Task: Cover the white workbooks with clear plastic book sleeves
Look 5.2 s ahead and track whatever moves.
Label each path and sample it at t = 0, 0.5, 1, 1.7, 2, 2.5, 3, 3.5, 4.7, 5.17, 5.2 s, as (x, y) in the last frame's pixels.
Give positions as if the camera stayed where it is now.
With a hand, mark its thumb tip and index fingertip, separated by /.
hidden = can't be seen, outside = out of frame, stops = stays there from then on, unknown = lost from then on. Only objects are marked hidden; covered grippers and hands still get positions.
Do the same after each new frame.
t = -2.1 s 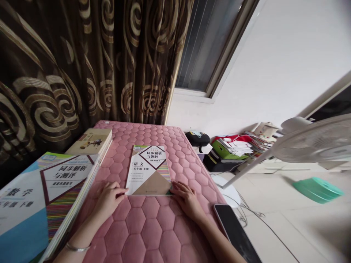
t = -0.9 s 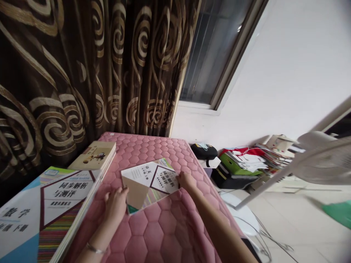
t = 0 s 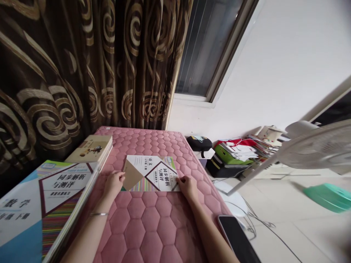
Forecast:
left hand: (121, 177)/(125, 173) (146, 191)/(149, 190) (122, 189)/(124, 188) (118, 191)/(123, 188) (146, 190)/(150, 190) (120, 190)/(123, 188) (130, 191)/(136, 189) (149, 188)/(152, 189) (129, 177)/(134, 176) (143, 199)/(146, 196) (143, 199)/(146, 196)
right hand: (178, 178)/(178, 181) (152, 191)/(153, 188) (175, 190)/(174, 189) (179, 191)/(175, 188) (152, 190)/(154, 186) (178, 189)/(175, 186) (172, 178)/(169, 178) (160, 159)/(157, 156) (169, 177)/(166, 176) (147, 199)/(149, 191) (148, 198)/(149, 192)

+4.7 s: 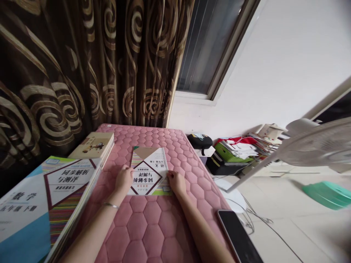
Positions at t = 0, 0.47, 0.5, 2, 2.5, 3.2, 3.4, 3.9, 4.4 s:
left hand: (131, 173)/(136, 173) (145, 194)/(148, 191) (144, 194)/(147, 191) (124, 194)/(129, 194) (148, 192)/(152, 194) (132, 178)/(130, 179) (128, 174)/(129, 172) (136, 175)/(139, 177) (146, 183)/(149, 186)
right hand: (170, 174)/(167, 173) (149, 194)/(151, 187) (150, 193)/(151, 187) (172, 193)/(168, 190) (165, 164)/(163, 160) (175, 164)/(173, 161) (177, 170)/(174, 168) (176, 178)/(176, 175) (153, 182)/(152, 182)

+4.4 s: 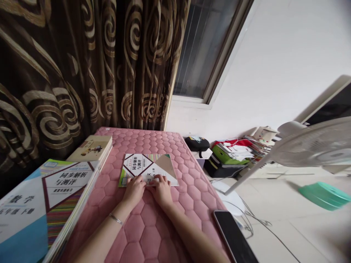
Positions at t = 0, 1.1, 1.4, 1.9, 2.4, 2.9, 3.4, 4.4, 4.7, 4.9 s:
white Chinese workbook: (148, 169) (148, 169) (148, 169) (148, 169) (148, 170) (149, 173) (150, 173) (147, 166) (148, 165) (152, 152)
left hand: (144, 185)/(147, 188) (144, 185)/(146, 187) (125, 185)/(128, 186) (134, 185)/(138, 187) (149, 186)/(154, 187) (128, 174)/(134, 174) (133, 179)/(135, 174) (131, 166)/(129, 167) (134, 165)/(131, 164) (135, 161)/(131, 159)
right hand: (151, 185)/(150, 185) (151, 184)/(152, 184) (173, 185)/(172, 184) (164, 175)/(163, 176) (156, 158)/(155, 155) (165, 173)/(166, 171) (165, 174)/(166, 173) (164, 165)/(165, 170) (165, 162)/(169, 167) (171, 159)/(172, 163)

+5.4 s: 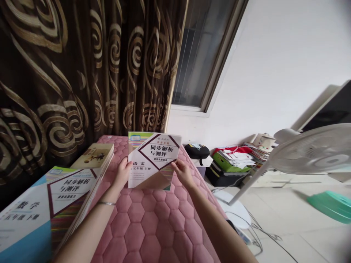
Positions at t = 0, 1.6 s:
white Chinese workbook: (152, 162) (111, 183)
left hand: (134, 162)/(133, 161) (94, 163)/(88, 166)
right hand: (171, 163)/(172, 168) (136, 168)/(140, 176)

